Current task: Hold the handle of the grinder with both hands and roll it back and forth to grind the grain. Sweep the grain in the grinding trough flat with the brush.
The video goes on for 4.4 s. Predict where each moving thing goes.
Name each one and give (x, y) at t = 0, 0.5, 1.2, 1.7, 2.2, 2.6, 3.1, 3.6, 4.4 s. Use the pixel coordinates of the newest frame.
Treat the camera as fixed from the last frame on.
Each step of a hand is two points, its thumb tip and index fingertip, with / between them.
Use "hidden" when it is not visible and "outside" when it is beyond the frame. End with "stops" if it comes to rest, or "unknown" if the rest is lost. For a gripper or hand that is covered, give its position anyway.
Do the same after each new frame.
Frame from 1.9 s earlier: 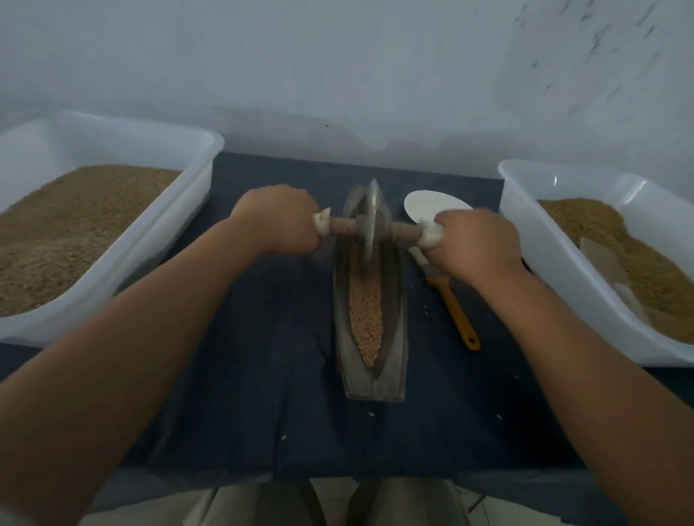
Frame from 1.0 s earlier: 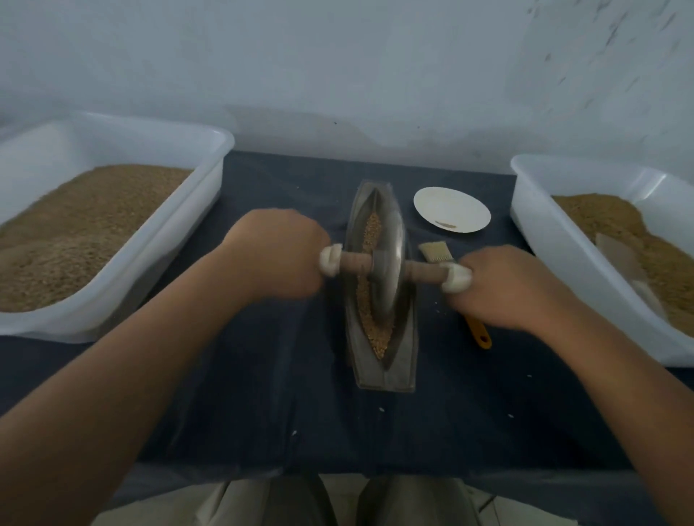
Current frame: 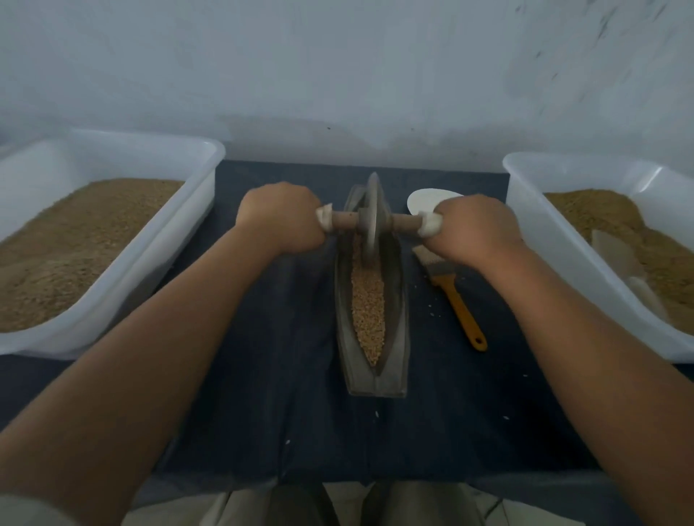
metal grinding wheel with wooden handles: (372, 221) (373, 239) (377, 221) (373, 237) (373, 271) (373, 256) (377, 238) (377, 221) (358, 274)
left hand: (322, 228)/(304, 229) (314, 243)/(296, 249) (321, 224)/(307, 223) (318, 239)/(301, 247) (307, 275)/(282, 284) (316, 254)/(291, 265) (318, 237)/(299, 244) (321, 226)/(304, 228) (303, 282)/(283, 298)
right hand: (429, 230)/(446, 240) (427, 245)/(450, 256) (424, 226)/(444, 244) (428, 244)/(451, 256) (434, 276)/(461, 282) (433, 262)/(457, 272) (429, 243)/(452, 258) (432, 230)/(446, 242) (400, 266)/(394, 198)

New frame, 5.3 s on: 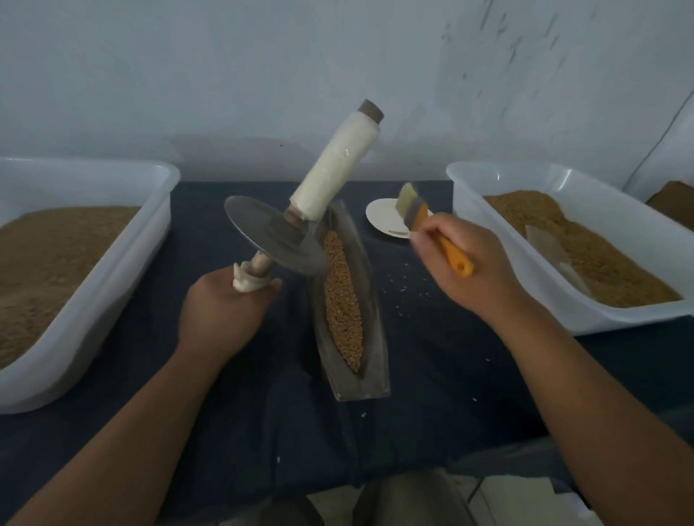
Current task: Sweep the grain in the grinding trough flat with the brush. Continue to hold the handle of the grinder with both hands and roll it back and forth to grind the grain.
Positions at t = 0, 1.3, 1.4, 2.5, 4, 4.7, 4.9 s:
metal grinding wheel with wooden handles: (286, 228) (288, 230) (288, 230) (290, 231) (333, 270) (335, 253) (348, 286)
brush with orange handle: (433, 230) (384, 256) (378, 283) (358, 271) (466, 315) stops
left hand: (273, 281)/(264, 285) (272, 277)/(259, 290) (271, 278)/(258, 290) (273, 279)/(259, 283) (285, 279)/(264, 301) (280, 270)/(269, 279) (276, 298)/(260, 305)
right hand: (412, 238)/(418, 242) (400, 188)/(395, 235) (383, 221)/(386, 262) (362, 216)/(371, 254) (403, 279)/(410, 192) (383, 256)/(391, 250) (408, 297)/(424, 289)

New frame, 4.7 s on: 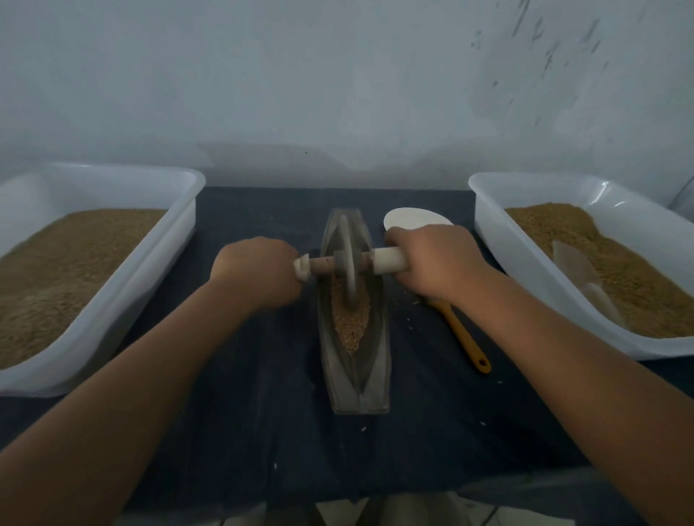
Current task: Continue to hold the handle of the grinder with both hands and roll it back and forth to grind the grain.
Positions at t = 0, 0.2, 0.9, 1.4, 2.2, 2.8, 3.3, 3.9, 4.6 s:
metal grinding wheel with wooden handles: (347, 261) (357, 295) (357, 282) (363, 296) (347, 249) (351, 245) (351, 251) (350, 248) (354, 240)
left hand: (293, 276)/(281, 284) (286, 303)/(270, 309) (293, 287)/(276, 291) (284, 304)/(269, 305) (297, 264)/(283, 268) (300, 255)/(285, 261) (299, 258)/(285, 263) (298, 258)/(284, 262) (304, 250)/(291, 252)
right hand: (396, 267)/(404, 261) (419, 310)/(436, 303) (418, 301)/(437, 299) (424, 312)/(441, 309) (411, 257)/(421, 256) (405, 250)/(419, 253) (408, 260)/(419, 260) (406, 259)/(418, 260) (402, 253)/(419, 251)

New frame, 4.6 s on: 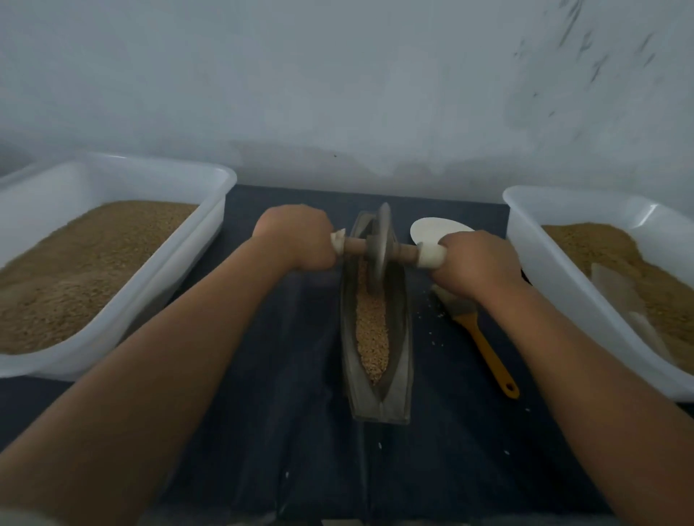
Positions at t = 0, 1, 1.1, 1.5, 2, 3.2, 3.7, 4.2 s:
metal grinding wheel with wooden handles: (381, 248) (380, 288) (377, 257) (378, 304) (378, 291) (376, 281) (378, 255) (374, 254)
left hand: (328, 255)/(316, 255) (314, 290)/(300, 292) (325, 259)/(309, 264) (307, 316)/(291, 317) (309, 303)/(298, 304) (313, 291)/(299, 295) (325, 259)/(310, 258) (321, 259)/(305, 263)
right hand: (429, 265)/(447, 264) (440, 312)/(447, 307) (433, 271)/(448, 274) (451, 332)/(447, 324) (440, 305)/(456, 307) (441, 299)/(454, 300) (428, 264)/(447, 273) (432, 270)/(447, 271)

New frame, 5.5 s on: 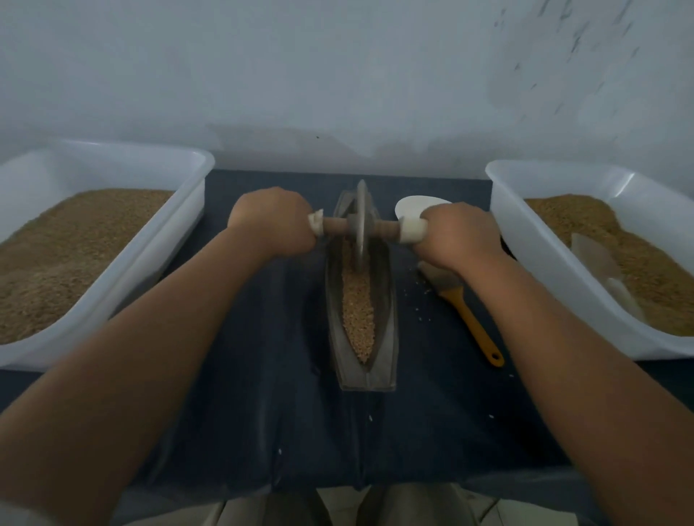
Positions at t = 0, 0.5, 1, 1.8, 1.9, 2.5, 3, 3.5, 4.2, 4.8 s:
metal grinding wheel with wooden handles: (361, 226) (360, 248) (367, 273) (357, 228) (357, 229) (363, 226) (366, 232) (364, 270) (362, 237) (359, 242)
left hand: (311, 232)/(292, 237) (309, 249)/(289, 259) (295, 280)/(282, 281) (307, 240)/(291, 243) (311, 241)/(292, 246) (319, 230)/(297, 236) (313, 236)/(294, 238) (299, 276)/(279, 280) (310, 241)/(291, 246) (308, 250)/(287, 255)
right hand: (414, 238)/(430, 239) (420, 263)/(435, 262) (429, 298)/(432, 293) (418, 241)/(431, 239) (417, 240)/(430, 238) (413, 243)/(429, 242) (419, 252)/(434, 254) (427, 285)/(441, 285) (419, 252)/(433, 253) (422, 255)/(437, 252)

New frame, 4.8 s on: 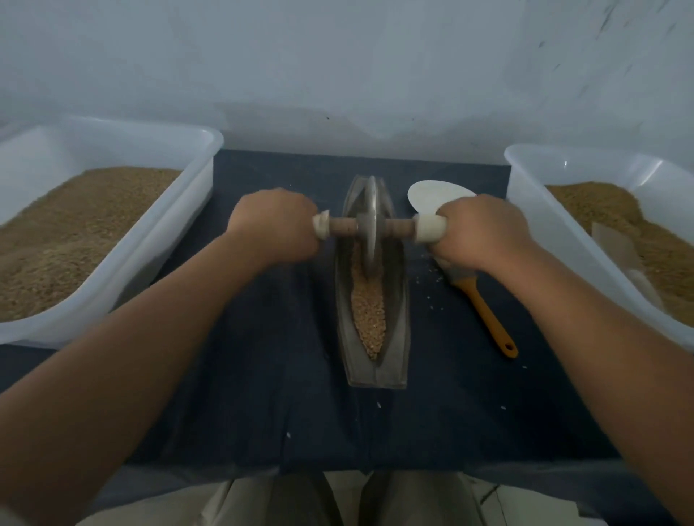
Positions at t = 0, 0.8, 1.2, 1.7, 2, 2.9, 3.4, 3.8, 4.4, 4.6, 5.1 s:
metal grinding wheel with wooden handles: (371, 227) (374, 215) (371, 235) (379, 264) (375, 217) (378, 275) (380, 269) (374, 215) (372, 209) (369, 260) (373, 221)
left hand: (318, 233)/(297, 238) (325, 220)/(307, 226) (310, 245)/(294, 247) (302, 269)/(282, 270) (320, 221)/(303, 227) (301, 275)/(277, 280) (301, 275)/(284, 277) (326, 220)/(304, 223) (324, 216)/(301, 219) (303, 270)/(283, 275) (322, 225)/(301, 228)
right hand: (435, 241)/(451, 239) (430, 226)/(445, 228) (440, 251)/(450, 248) (438, 288)/(453, 285) (433, 226)/(450, 232) (446, 303)/(436, 291) (442, 299)/(438, 288) (436, 232)/(445, 231) (433, 225)/(444, 226) (441, 282)/(448, 280) (434, 236)/(445, 241)

